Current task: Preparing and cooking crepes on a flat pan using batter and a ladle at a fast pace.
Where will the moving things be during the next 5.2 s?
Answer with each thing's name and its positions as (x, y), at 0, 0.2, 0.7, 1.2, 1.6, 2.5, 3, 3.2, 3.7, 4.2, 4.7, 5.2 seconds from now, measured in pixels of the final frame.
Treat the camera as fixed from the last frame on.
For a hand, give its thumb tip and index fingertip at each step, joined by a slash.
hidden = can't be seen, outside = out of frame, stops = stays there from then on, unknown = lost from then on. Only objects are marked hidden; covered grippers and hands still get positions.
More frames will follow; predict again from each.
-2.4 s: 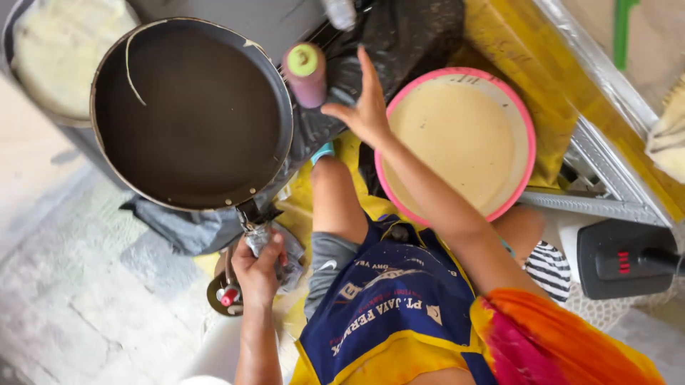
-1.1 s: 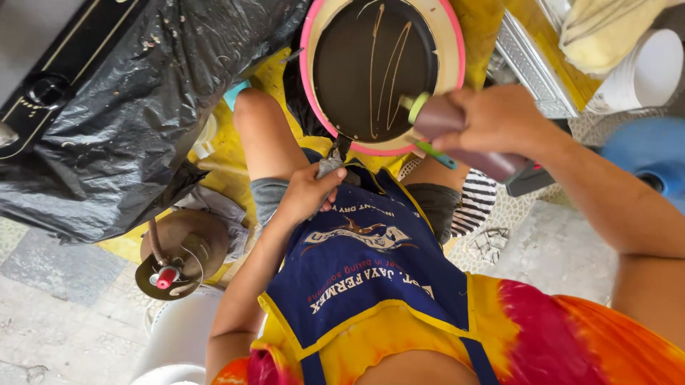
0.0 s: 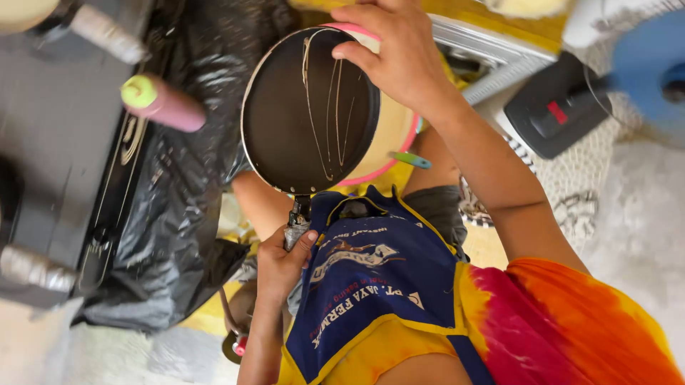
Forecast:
black frying pan with wrapped handle: (309, 111) (390, 110) (443, 98) (447, 102) (319, 103) (297, 97) (272, 85) (282, 87) (316, 68) (363, 102) (367, 95) (325, 100)
ladle with green handle: (410, 159) hidden hidden hidden (407, 154) (406, 101) (356, 68) (355, 62) (353, 99) (397, 86) (416, 78) (415, 81)
thin strip of cooked batter: (306, 53) (490, 18) hidden hidden hidden hidden hidden hidden hidden hidden hidden hidden
left hand: (313, 233)/(305, 249) (357, 227)/(341, 246) (398, 199)/(388, 219) (401, 198)/(387, 215) (324, 194)/(314, 207) (286, 170)/(269, 182) (277, 147)/(283, 168) (281, 166)/(295, 178) (318, 141)/(328, 158) (342, 175)/(337, 187) (345, 183)/(343, 194) (313, 175)/(300, 190)
right hand: (332, 48)/(336, 16) (483, 31)/(489, 31) (531, 136)/(526, 144) (528, 185)/(548, 168) (412, 156)/(422, 133) (461, 111)/(448, 90) (421, 98)/(404, 71) (411, 92)/(401, 63) (420, 129)/(408, 108) (442, 127)/(444, 104) (458, 128)/(464, 104) (445, 120)/(451, 101)

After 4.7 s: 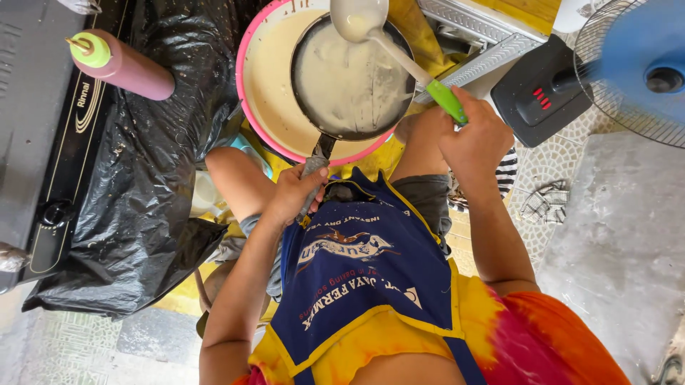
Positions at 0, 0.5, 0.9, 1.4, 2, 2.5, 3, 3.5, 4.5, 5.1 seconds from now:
black frying pan with wrapped handle: (352, 76) (308, 78) (320, 92) (298, 91) (256, 105) (314, 59) (283, 30) (304, 46) (273, 19) outside
ladle with green handle: (405, 60) (402, 63) (382, 120) (377, 142) (394, 146) stops
brown gas cylinder with red regulator: (219, 294) (219, 294) (219, 294) (219, 294) (219, 294) (197, 320) (214, 328) (216, 312) (251, 276) (251, 276)
left hand: (327, 168)/(325, 179) (293, 159)/(280, 174) (270, 160)/(251, 165) (279, 159)/(261, 161) (286, 175)/(301, 175) (230, 331)/(238, 322) (225, 332)/(237, 332) (243, 264)/(247, 270) (339, 150)/(312, 119) (207, 209)/(197, 205)
right hand: (445, 116)/(452, 91) (432, 106)/(439, 87) (408, 137)/(402, 128) (391, 151)/(389, 141) (315, 151)/(298, 146) (371, 112)/(365, 105) (357, 94)/(347, 88) (373, 106)/(361, 100) (366, 100)/(332, 131) (217, 168)/(234, 180)

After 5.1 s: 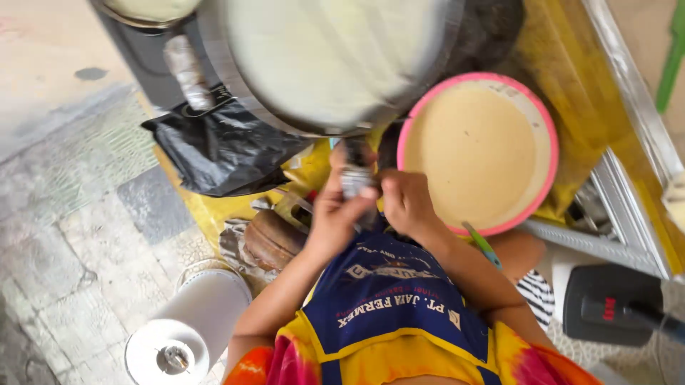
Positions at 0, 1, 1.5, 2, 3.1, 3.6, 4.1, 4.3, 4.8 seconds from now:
black frying pan with wrapped handle: (332, 48) outside hidden hidden (216, 109) stops
black frying pan with wrapped handle: (150, 9) outside outside outside (237, 87) (463, 171) (490, 187) (484, 167) (214, 69)
pink squeeze bottle with green cap: (377, 53) (377, 53) (377, 53) (377, 53) (389, 33) (515, 228) (552, 246) (564, 219) (376, 38)
thin crepe with brown stripes: (150, 6) outside outside outside stops
left hand: (370, 191)/(364, 182) (184, 41)/(204, 59) unknown
right hand: (395, 167)/(392, 183) (578, 98)/(543, 68) outside outside (365, 51)/(409, 17) (483, 229)/(516, 203) (523, 246)/(558, 229) (530, 217)/(562, 203) (353, 62)/(396, 20)

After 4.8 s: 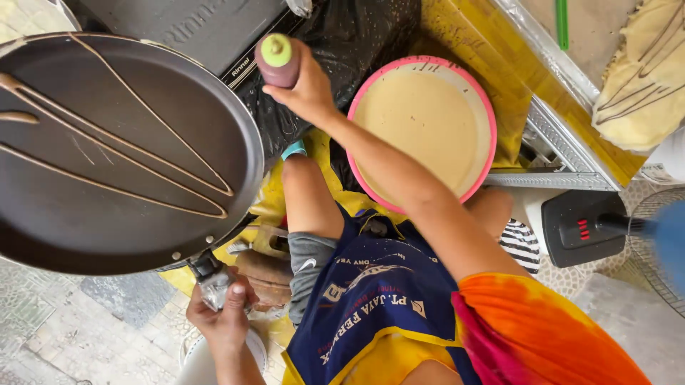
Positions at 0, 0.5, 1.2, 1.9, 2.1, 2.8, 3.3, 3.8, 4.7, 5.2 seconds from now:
black frying pan with wrapped handle: (118, 152) (369, 145) (397, 121) (394, 110) (392, 113) (452, 150) (466, 145) (476, 158) (453, 135) (401, 115)
black frying pan with wrapped handle: (300, 6) (300, 6) (300, 6) (300, 6) (300, 6) (300, 6) (300, 6) (300, 6) (300, 6) outside
ladle with green handle: (452, 215) (446, 211) (505, 163) (478, 117) (465, 121) (470, 142) (494, 142) (466, 189) (451, 209) (465, 218)
left hand: (241, 283)/(237, 273) (344, 228)/(334, 233) (353, 182)/(332, 180) (358, 170)/(361, 185) (368, 191)/(374, 194) (413, 195)/(401, 201) (412, 204)/(402, 213) (392, 196)/(384, 180) (383, 196)/(375, 181) (377, 173)/(367, 175)
right hand: (267, 91)/(294, 39) (454, 221)/(464, 212) (570, 205)/(558, 173) (538, 177)/(537, 146) (541, 184)/(532, 154) (521, 203)/(530, 179) (535, 201)/(553, 180) (506, 217)/(501, 209) (455, 193)/(459, 188) outside

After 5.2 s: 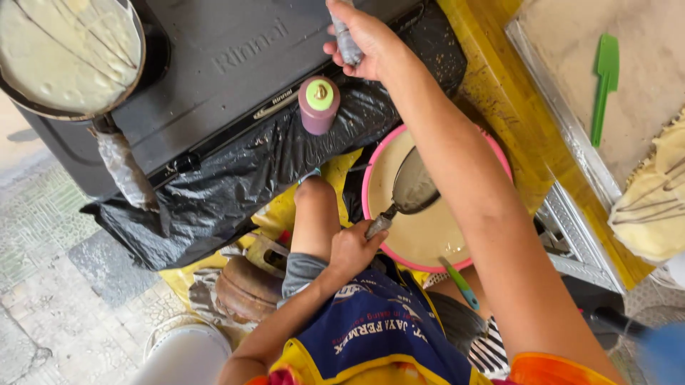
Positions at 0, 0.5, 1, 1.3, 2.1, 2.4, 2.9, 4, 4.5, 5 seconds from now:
black frying pan with wrapped handle: (420, 180) outside outside (395, 40) hidden hidden hidden hidden hidden hidden
black frying pan with wrapped handle: (345, 32) (577, 25) (677, 215) (671, 239) (393, 60) (132, 175) (368, 202) (348, 183) (270, 173) (407, 214)
pink squeeze bottle with green cap: (319, 105) (319, 105) (319, 105) (319, 105) (319, 105) (319, 105) (463, 228) (473, 205) (329, 134) (329, 134)
ladle with green handle: (459, 282) (459, 282) (459, 282) (459, 282) (459, 282) (459, 282) (459, 282) (459, 282) (469, 275) (480, 266)
thin crepe with brown stripes: hidden (569, 23) outside (660, 230) stops
left hand: (384, 231)/(374, 228) (358, 3)/(358, 22) (388, 11)/(391, 20) (410, 156)/(437, 179) (458, 255)/(442, 216) (224, 314)/(218, 315) (331, 286)/(320, 299) (308, 295)/(304, 300) (274, 314)/(269, 321) (360, 271)/(341, 281)
right hand: (332, 6)/(328, 30) (627, 123)/(578, 94) (651, 290)/(638, 268) (646, 260)/outside (452, 224)/(434, 209) (314, 152)/(360, 103) (444, 221)/(463, 189) (461, 178)/(473, 161) (349, 173)/(365, 154) (490, 280)/(494, 288)

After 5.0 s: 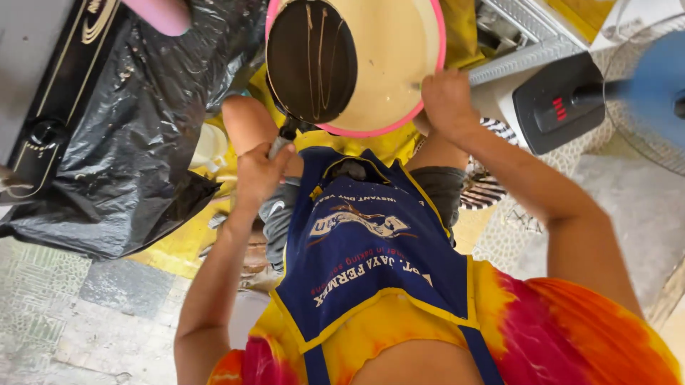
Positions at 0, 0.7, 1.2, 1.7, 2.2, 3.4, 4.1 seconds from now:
black frying pan with wrapped handle: (311, 61) (318, 19) outside outside (364, 56) (333, 12) (352, 30)
ladle with green handle: (422, 86) (420, 46) outside (382, 24) (399, 37) (439, 38) (409, 114)
left hand: (291, 145)/(280, 164) (288, 92)/(271, 117) (268, 81)/(274, 106) (312, 108)/(318, 117) (326, 106)/(319, 121) (302, 107)/(281, 105) (301, 112)/(290, 105)
right hand: (434, 91)/(441, 97) (488, 82)/(479, 46) (470, 39)/(453, 3) (470, 65)/(449, 43) (455, 84)/(454, 56) (474, 86)/(483, 64) (421, 116)/(424, 106)

